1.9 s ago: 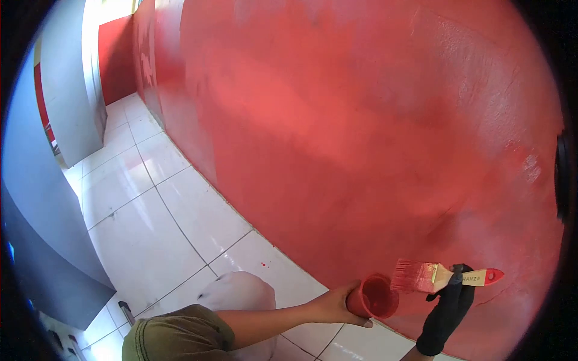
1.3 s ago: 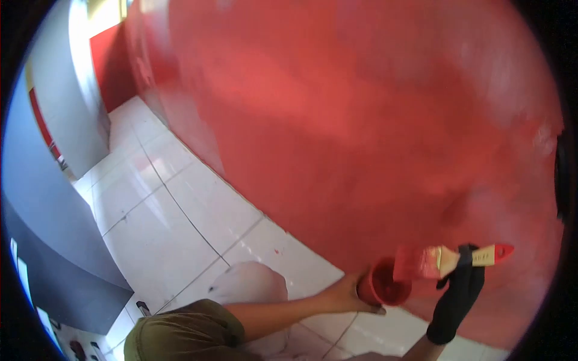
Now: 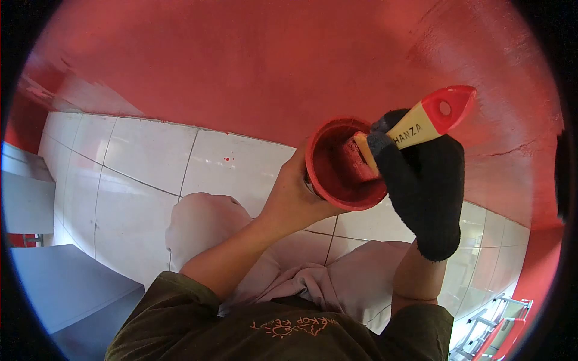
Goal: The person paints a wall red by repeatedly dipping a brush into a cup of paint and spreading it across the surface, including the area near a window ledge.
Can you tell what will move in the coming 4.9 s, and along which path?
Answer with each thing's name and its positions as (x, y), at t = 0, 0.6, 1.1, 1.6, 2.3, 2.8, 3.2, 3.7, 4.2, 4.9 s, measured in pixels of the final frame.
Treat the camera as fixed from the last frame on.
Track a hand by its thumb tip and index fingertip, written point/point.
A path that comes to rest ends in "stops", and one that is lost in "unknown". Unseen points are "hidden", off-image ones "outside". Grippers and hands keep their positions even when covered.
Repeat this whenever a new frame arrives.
red plastic paint cup: hidden (346, 162) (335, 151) (327, 144) (341, 150) (340, 153) (323, 148) (291, 136) (290, 136) hidden
paintbrush with red-tipped wooden handle: (397, 137) (397, 134) (404, 121) (478, 83) (457, 72) (426, 99) (468, 65) (484, 73) hidden (471, 11)
right hand: (378, 142)/(382, 132) (378, 134)/(383, 125) (428, 98)/(418, 101) (504, 92)/(493, 78) (454, 76)/(463, 48) (427, 97)/(422, 79) (465, 65)/(464, 46) (481, 71)/(481, 59) unknown

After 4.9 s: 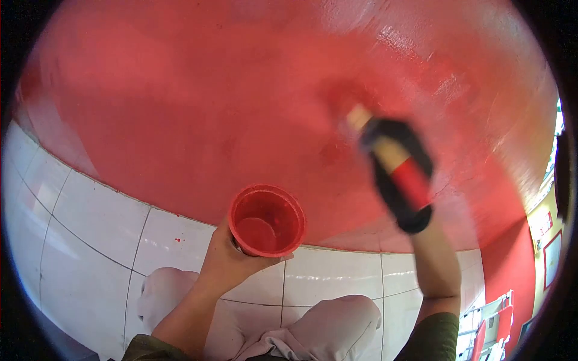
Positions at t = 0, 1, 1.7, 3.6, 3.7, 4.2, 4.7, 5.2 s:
red plastic paint cup: hidden (259, 216) (247, 210) (254, 218) (251, 216) (250, 217) (256, 216) (267, 222)
paintbrush with red-tipped wooden handle: (379, 143) (308, 187) (305, 200) (412, 128) (476, 96) (392, 170) (313, 218) (322, 205)
right hand: (367, 145)/(365, 130) (307, 197)/(302, 184) (301, 205)/(300, 197) (405, 136)/(406, 123) (464, 96)/(468, 84) (386, 177)/(388, 161) (313, 218)/(314, 206) (312, 205)/(316, 187)

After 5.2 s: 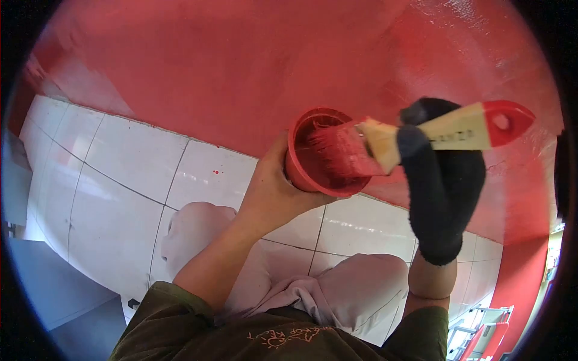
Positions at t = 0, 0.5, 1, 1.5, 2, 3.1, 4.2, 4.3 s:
red plastic paint cup: (327, 154) (326, 152) (325, 150) (323, 148) (324, 148) (331, 200) (213, 162) (210, 162)
paintbrush with red-tipped wooden handle: (411, 140) (374, 125) (379, 121) (389, 131) (438, 74) (346, 114) (357, 85) (320, 121)
right hand: (400, 137)/(404, 117) (351, 131)/(356, 116) (359, 123)/(364, 109) (417, 113)/(402, 120) (448, 69)/(448, 61) (349, 115)/(344, 104) (369, 76)/(363, 60) (328, 116)/(321, 103)

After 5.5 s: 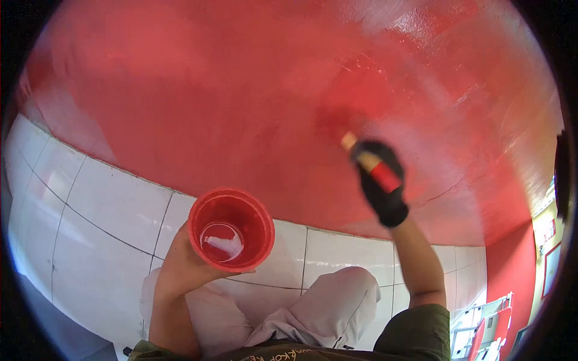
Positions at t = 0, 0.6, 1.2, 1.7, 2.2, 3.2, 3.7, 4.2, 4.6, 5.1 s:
red plastic paint cup: (230, 230) (230, 230) (234, 226) (233, 225) (233, 225) (256, 201) (310, 139) hidden hidden hidden
paintbrush with red-tipped wooden handle: (361, 155) (379, 164) (363, 176) (312, 193) (325, 161) (412, 95) (385, 195) (435, 229) (466, 251) (491, 272)
right hand: (357, 162)/(355, 153) (372, 163)/(382, 149) (362, 181)/(364, 173) (314, 199)/(312, 190) (330, 157)/(329, 148) (407, 101)/(412, 94) (391, 211)/(384, 207) (512, 179)/(502, 177) (509, 218)/(500, 217) (483, 232)/(472, 230)

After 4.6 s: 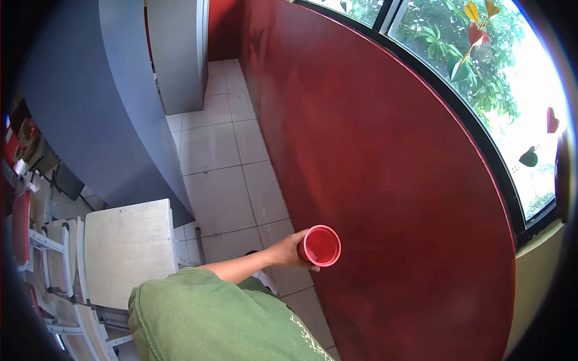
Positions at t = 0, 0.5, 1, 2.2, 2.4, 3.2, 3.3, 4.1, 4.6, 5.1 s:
red plastic paint cup: (320, 246) (291, 223) (224, 181) (182, 113) (174, 103) (212, 60) (223, 58) (264, 73) (258, 85) (264, 100)
paintbrush with red-tipped wooden handle: (329, 329) (325, 355) (314, 305) (285, 150) (275, 138) (274, 151) (276, 160) (220, 167) (204, 166) (204, 190)
left hand: (317, 270)/(323, 234) (290, 245)/(295, 210) (223, 200)/(228, 171) (191, 119)/(184, 111) (183, 107)/(177, 103) (218, 67)/(216, 61) (227, 66)/(227, 60) (255, 80)/(266, 78) (247, 89)/(261, 89) (253, 104)/(265, 103)
right hand: (354, 344)/(353, 340) (341, 333)/(340, 328) (314, 306)/(315, 301) (280, 149)/(282, 153) (269, 136)/(273, 141) (271, 147)/(273, 152) (273, 155)/(273, 161) (223, 164)/(217, 168) (205, 163)/(203, 168) (204, 187)/(204, 191)

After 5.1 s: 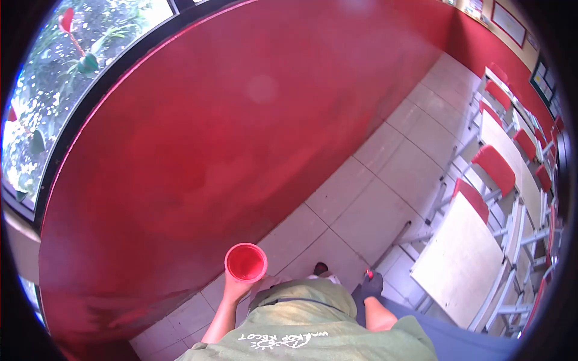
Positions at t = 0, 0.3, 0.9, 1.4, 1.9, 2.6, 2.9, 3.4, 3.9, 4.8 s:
red plastic paint cup: (246, 263) (265, 252) (270, 234) (228, 270) (177, 322) (159, 358) (138, 358) (124, 346) (110, 337) (120, 344)
paintbrush with red-tipped wooden handle: (369, 273) (375, 268) hidden hidden hidden (221, 268) (186, 285) (157, 299) (177, 293) (205, 345)
left hand: (263, 274)/(251, 258) (283, 265)/(265, 240) (280, 248)/(261, 221) (244, 279)/(220, 263) (187, 328)/(168, 318) (164, 358)/(154, 358) (141, 354)/(134, 357) (127, 344)/(120, 345) (115, 340)/(107, 335) (126, 350)/(117, 338)
right hand: (367, 275)/(370, 273) (373, 270)/(375, 267) (356, 228)/(361, 230) (313, 213)/(317, 214) (242, 247)/(246, 246) (212, 272)/(214, 271) (186, 289)/(187, 285) (156, 303)/(158, 300) (174, 294)/(178, 295) (202, 345)/(205, 344)

